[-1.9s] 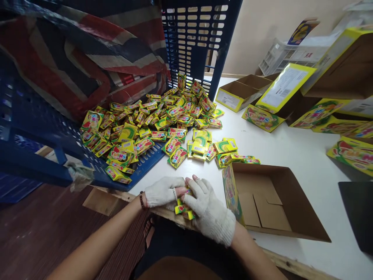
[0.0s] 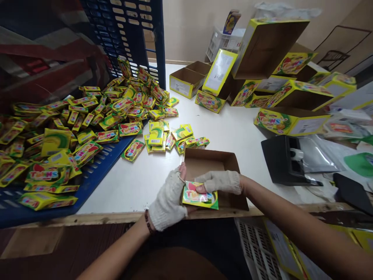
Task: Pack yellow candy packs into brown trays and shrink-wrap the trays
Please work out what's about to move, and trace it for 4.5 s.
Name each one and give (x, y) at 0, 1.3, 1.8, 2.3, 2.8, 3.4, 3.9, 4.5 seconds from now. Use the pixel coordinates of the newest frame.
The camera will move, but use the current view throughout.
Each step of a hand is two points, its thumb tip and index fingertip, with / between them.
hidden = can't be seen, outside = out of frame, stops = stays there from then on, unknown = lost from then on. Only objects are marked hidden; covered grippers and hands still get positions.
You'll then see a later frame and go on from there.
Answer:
stack of yellow candy packs: (200, 195) (199, 195) (183, 196) stops
yellow candy pack: (199, 142) (199, 142) (199, 142) (203, 135) (184, 180) hidden hidden (183, 178)
yellow candy pack: hidden hidden (147, 139) (153, 150) (158, 160) (191, 164) (180, 165) (182, 163)
left hand: (195, 201)/(189, 169) (190, 217)/(193, 216) (174, 180)/(174, 180) unknown
right hand: (198, 190)/(197, 193) (197, 163)/(193, 164) (203, 149)/(192, 148) (213, 132)/(211, 129) (193, 176)/(190, 174) (198, 160)/(190, 157) (182, 166)/(179, 163) (209, 148)/(202, 138)

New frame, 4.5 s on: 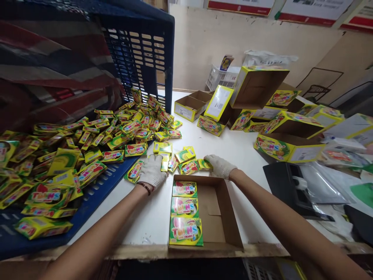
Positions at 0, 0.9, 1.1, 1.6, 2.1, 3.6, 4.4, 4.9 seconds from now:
yellow candy pack: (205, 164) (211, 193) (222, 217) (217, 226) (216, 231) (210, 232) (215, 231) (215, 231)
yellow candy pack: (164, 163) (175, 196) (195, 232) (195, 230) (197, 229) (194, 227) (185, 230) (185, 230)
yellow candy pack: hidden hidden (167, 179) (167, 179) (167, 179) (167, 179) (162, 171) (212, 197)
yellow candy pack: (135, 171) (135, 171) (135, 171) (135, 171) (135, 171) (135, 171) (135, 171) (141, 166)
left hand: (165, 170)/(162, 162) (185, 197)/(184, 193) (202, 251)/(195, 236) (193, 257)/(189, 238) (192, 256)/(189, 240) (185, 249)/(187, 238) (157, 175)/(154, 181) (156, 178)/(148, 170)
right hand: (212, 171)/(205, 161) (214, 196)/(211, 187) (230, 219)/(223, 210) (218, 222)/(213, 220) (216, 227)/(205, 218) (216, 240)/(209, 236) (203, 192)/(199, 193) (218, 196)/(215, 193)

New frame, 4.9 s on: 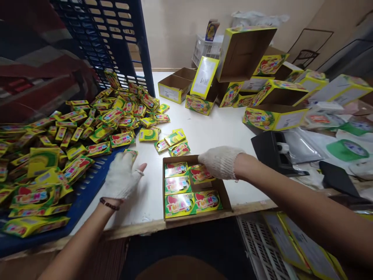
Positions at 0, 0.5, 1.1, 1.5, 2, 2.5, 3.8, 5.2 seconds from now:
yellow candy pack: (201, 173) (199, 184) stops
yellow candy pack: (129, 156) (137, 156) (183, 155) (199, 161) (194, 168) (192, 167) (194, 169) hidden
yellow candy pack: (180, 149) (180, 149) (180, 149) (180, 149) (180, 149) (180, 149) (174, 150) (196, 165)
yellow candy pack: (161, 145) (161, 145) (161, 145) (161, 145) (161, 145) (161, 145) (163, 133) (176, 172)
left hand: (145, 164)/(137, 158) (133, 159)/(134, 158) (173, 153)/(174, 148) (204, 193)/(198, 193) (192, 207)/(189, 202) (191, 209)/(189, 202) (160, 129)/(161, 130) (183, 170)/(186, 173)
right hand: (206, 170)/(204, 168) (202, 188)/(198, 182) (200, 149)/(185, 142) (202, 158)/(195, 157) (193, 166)/(192, 167) (197, 168)/(193, 164) (177, 154)/(172, 148) (202, 159)/(202, 157)

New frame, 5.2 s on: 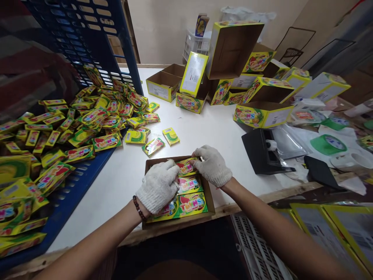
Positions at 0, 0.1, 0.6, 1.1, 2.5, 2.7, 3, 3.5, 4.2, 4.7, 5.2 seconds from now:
yellow candy pack: (171, 136) (171, 136) (171, 136) (168, 135) (194, 205) stops
yellow candy pack: (154, 146) (154, 146) (154, 146) (158, 143) (190, 183) (190, 185) (187, 185) (187, 185) (187, 185) (187, 185) hidden
yellow candy pack: (136, 136) (136, 136) (136, 136) (136, 136) (136, 136) (136, 136) (136, 136) (155, 148) (184, 167) stops
yellow candy pack: hidden hidden hidden hidden hidden hidden hidden hidden (117, 152) (116, 148) (154, 178)
left hand: (173, 174)/(176, 176) (174, 173)/(178, 175) (201, 193)/(196, 181) (158, 148)/(155, 144) (187, 183)/(189, 180) (181, 183)/(186, 184) (170, 161)/(175, 162) unknown
right hand: (193, 160)/(192, 159) (192, 160)/(192, 161) (188, 137)/(184, 138) (169, 142)/(165, 126) (206, 195)/(208, 199) (205, 209)/(205, 212) (192, 182)/(188, 182) (185, 165)/(181, 161) (192, 162)/(191, 165) (192, 175)/(189, 176) (166, 168)/(165, 166)

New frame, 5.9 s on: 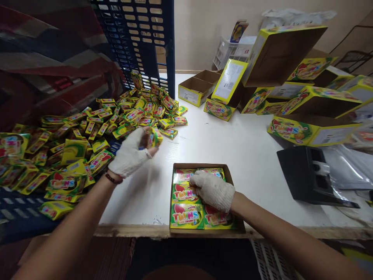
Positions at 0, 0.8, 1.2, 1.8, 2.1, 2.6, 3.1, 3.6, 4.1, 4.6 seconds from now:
yellow candy pack: (152, 138) (196, 170) (190, 173) (186, 174) (185, 174) (185, 174) (185, 174) (185, 174) hidden hidden
yellow candy pack: (169, 133) (169, 133) (169, 133) (169, 133) (169, 133) (173, 131) (178, 149) (184, 216) (186, 221) (186, 221)
yellow candy pack: hidden hidden hidden hidden hidden (174, 143) (168, 155) (161, 169) (171, 178) (183, 196)
left hand: (157, 146)/(154, 132) (193, 175)/(196, 171) (190, 182)/(191, 180) (184, 189)/(181, 185) (184, 165)/(178, 171) (171, 139)/(175, 134) (170, 151)/(176, 144) (155, 167)/(161, 158) (169, 184)/(169, 161) (112, 169)/(103, 160)
right hand: (195, 189)/(192, 189) (208, 181)/(204, 182) (207, 180)/(204, 182) (188, 188)/(180, 177) (183, 202)/(180, 179) (180, 207)/(177, 178) (191, 163)/(186, 151) (184, 209)/(185, 207) (188, 175)/(186, 161) (186, 188)/(183, 188)

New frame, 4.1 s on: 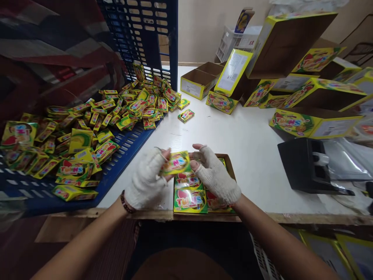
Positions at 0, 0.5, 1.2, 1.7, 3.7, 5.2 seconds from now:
yellow candy pack: (176, 163) (186, 183) (190, 182) stops
yellow candy pack: hidden (95, 163) (186, 156) (190, 165) stops
yellow candy pack: hidden hidden hidden hidden (92, 169) (124, 147)
left hand: (173, 171)/(173, 150) (118, 159)/(109, 151) (186, 169)/(192, 168) (187, 173)/(186, 171) (117, 168)/(112, 161) (131, 149)/(115, 140)
right hand: (191, 163)/(189, 150) (188, 176)/(185, 177) (192, 147)/(189, 145) (198, 165)/(195, 161) (211, 194)/(208, 195) (213, 177)/(206, 172)

